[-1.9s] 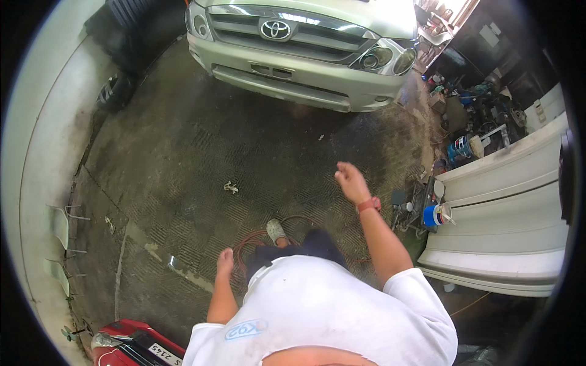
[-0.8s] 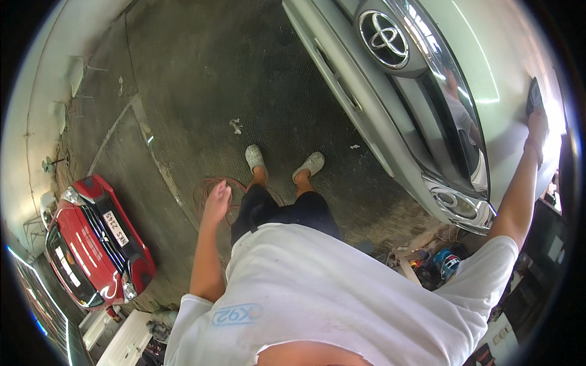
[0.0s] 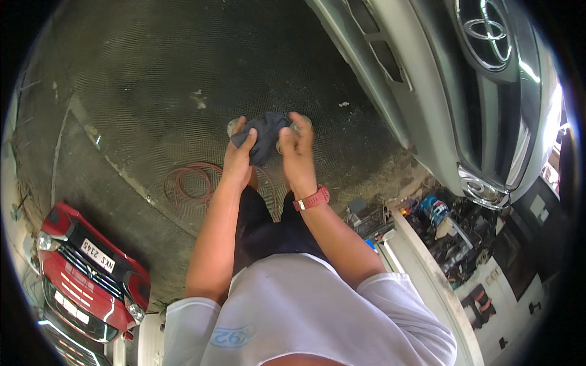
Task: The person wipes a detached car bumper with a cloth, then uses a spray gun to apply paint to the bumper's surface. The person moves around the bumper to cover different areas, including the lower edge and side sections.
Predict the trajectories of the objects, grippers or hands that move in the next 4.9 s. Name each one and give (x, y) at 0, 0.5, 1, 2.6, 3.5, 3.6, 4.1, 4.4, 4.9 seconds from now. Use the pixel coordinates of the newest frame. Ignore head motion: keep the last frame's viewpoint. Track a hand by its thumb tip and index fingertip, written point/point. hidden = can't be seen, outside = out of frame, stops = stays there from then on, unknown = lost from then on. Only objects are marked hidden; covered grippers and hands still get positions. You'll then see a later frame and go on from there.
dark blue-grey cloth: (264, 135) (285, 33) (356, 60) (268, 320) (199, 349) (195, 347) (179, 349) (182, 346) (175, 344)
left hand: (250, 125)/(249, 118) (237, 144)/(257, 136) (234, 197)/(237, 196) (264, 298)/(265, 292) (202, 334)/(204, 329) (197, 337)/(198, 333) (180, 330)/(186, 328) (178, 333)/(182, 332) (171, 333)/(181, 329)
right hand: (288, 132)/(295, 119) (289, 26)/(299, 15) (353, 75)/(372, 59) (213, 234)/(208, 224) (184, 325)/(183, 324) (186, 328)/(185, 326) (175, 342)/(173, 339) (176, 343)/(174, 340) (175, 336)/(176, 332)

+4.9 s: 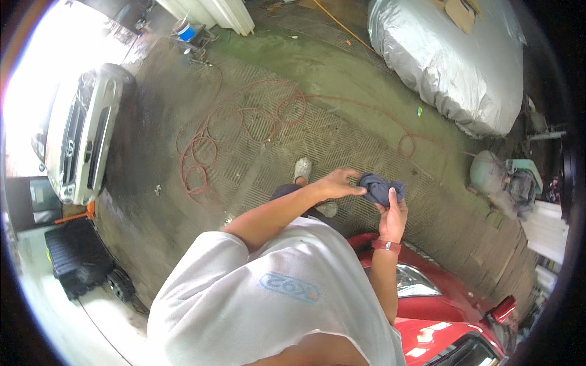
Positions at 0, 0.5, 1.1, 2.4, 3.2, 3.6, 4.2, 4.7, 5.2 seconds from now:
dark blue-grey cloth: (380, 188) (357, 184) (244, 157) (116, 85) (118, 116) (138, 174) (132, 96) (140, 110) (132, 91)
metal paint spray gun with cup: (191, 57) (191, 57) (191, 57) (191, 57) (191, 57) (191, 57) (192, 55) (195, 59) (157, 57)
left hand: (361, 200)/(361, 167) (348, 187)/(369, 162) (239, 164)/(240, 137) (111, 88)/(111, 86) (120, 115)/(121, 119) (138, 168)/(140, 176) (130, 94)/(131, 98) (136, 108)/(137, 112) (130, 89)/(131, 93)
right hand: (392, 188)/(390, 184) (377, 174)/(368, 163) (236, 161)/(234, 153) (117, 87)/(113, 82) (137, 75)/(143, 68) (216, 81)/(232, 78) (198, 64)/(206, 58) (198, 66)/(204, 64) (165, 63)/(168, 67)

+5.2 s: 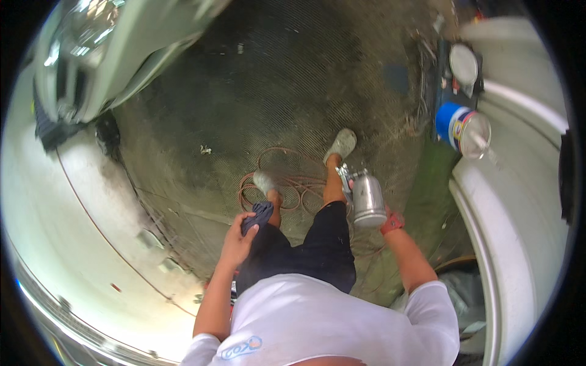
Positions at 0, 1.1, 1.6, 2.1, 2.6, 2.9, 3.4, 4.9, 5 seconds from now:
dark blue-grey cloth: (258, 216) (230, 194) (216, 210) (173, 214) (148, 200) (129, 189) (127, 178) (148, 181) (147, 184)
metal paint spray gun with cup: (362, 194) (331, 198) (197, 180) (131, 212) (113, 202) (101, 191) (95, 166) (116, 150) (119, 145)
left hand: (257, 227)/(253, 216) (228, 199)/(226, 191) (210, 211)/(217, 203) (169, 213)/(172, 204) (142, 196)/(144, 191) (123, 187)/(126, 181) (123, 179)/(128, 173) (141, 181)/(147, 179) (141, 183)/(145, 179)
right hand: (357, 192)/(355, 175) (320, 205)/(329, 183) (212, 194)/(208, 172) (142, 218)/(149, 207) (125, 205)/(131, 199) (110, 194)/(117, 188) (101, 171)/(108, 165) (129, 155)/(140, 148) (132, 151)/(144, 144)

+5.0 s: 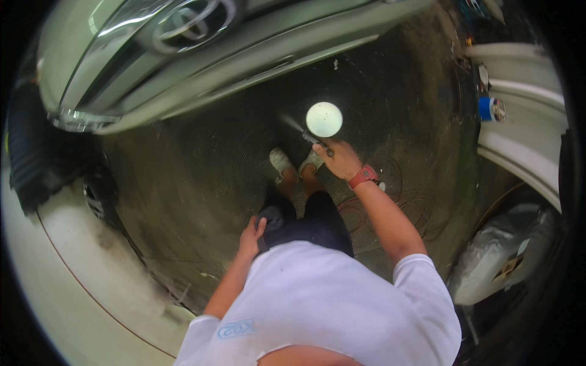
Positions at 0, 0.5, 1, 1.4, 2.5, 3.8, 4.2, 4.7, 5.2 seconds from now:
dark blue-grey cloth: (270, 220) (255, 114) (272, 65) (327, 47) (278, 61) (323, 46) (350, 31) (353, 32) (273, 64)
metal paint spray gun with cup: (320, 129) (356, 100) (383, 97) (388, 94) (327, 73) (375, 81) (392, 89) (396, 67) (325, 81)
left hand: (261, 219)/(256, 216) (249, 117)/(242, 111) (284, 73)/(263, 63) (340, 54)/(337, 36) (292, 68)/(281, 52) (347, 51)/(341, 34) (375, 41)/(370, 22) (363, 41)/(367, 26) (289, 71)/(279, 56)
right hand: (314, 148)/(317, 142) (347, 109)/(348, 108) (376, 101)/(374, 89) (388, 99)/(376, 85) (330, 79)/(315, 76) (382, 83)/(368, 70) (399, 92)/(387, 77) (401, 65)/(388, 54) (330, 83)/(313, 77)

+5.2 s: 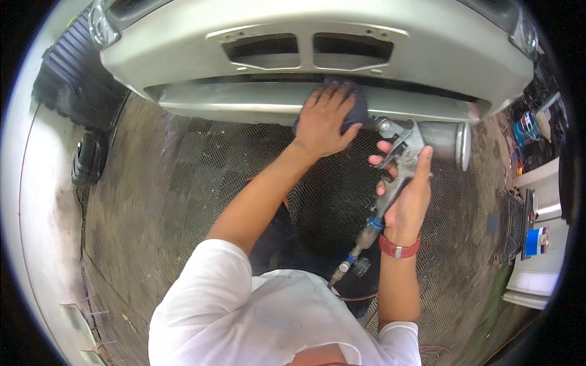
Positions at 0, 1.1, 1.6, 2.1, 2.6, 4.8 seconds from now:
dark blue-grey cloth: (339, 103) (179, 104) (206, 95) (201, 104) (178, 159) (188, 98)
metal paint spray gun with cup: (419, 145) (253, 135) (256, 113) (257, 120) (257, 122) (282, 179)
left hand: (356, 126)/(352, 93) (181, 102)/(173, 89) (224, 98)/(217, 92) (204, 104)/(197, 93) (162, 151)/(161, 150) (207, 119)/(200, 95)
right hand: (430, 147)/(399, 136) (229, 162)/(243, 138) (232, 138)/(251, 113) (236, 144)/(249, 119) (236, 144)/(245, 130) (259, 192)/(265, 168)

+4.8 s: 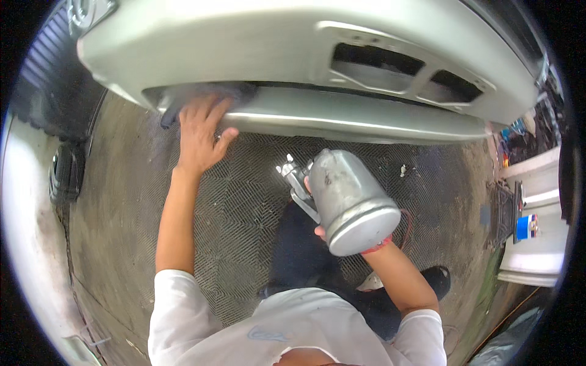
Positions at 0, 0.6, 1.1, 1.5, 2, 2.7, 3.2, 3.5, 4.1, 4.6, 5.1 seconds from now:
dark blue-grey cloth: (209, 99) (400, 110) (468, 114) (466, 114) (479, 127) (358, 100) (284, 90) (182, 93) (150, 115) (250, 106) (179, 85)
metal paint spray gun with cup: (334, 197) (468, 180) (494, 189) (494, 196) (487, 195) (484, 197) (458, 205) (440, 209) (444, 216) (429, 213) (423, 214)
left hand: (237, 126)/(223, 96) (399, 158)/(411, 116) (466, 149)/(472, 116) (482, 122)/(475, 107) (475, 102)/(481, 95) (351, 76)/(365, 48) (228, 73)/(244, 39) (129, 86)/(140, 59) (165, 108)/(154, 108) (302, 112)/(294, 94) (192, 93)/(182, 83)
right hand: (313, 214)/(308, 184) (463, 189)/(454, 160) (499, 196)/(489, 171) (498, 204)/(489, 177) (493, 209)/(482, 175) (490, 209)/(473, 173) (463, 229)/(440, 183) (439, 234)/(423, 192) (439, 243)/(428, 196) (429, 242)/(412, 193) (425, 242)/(404, 193)

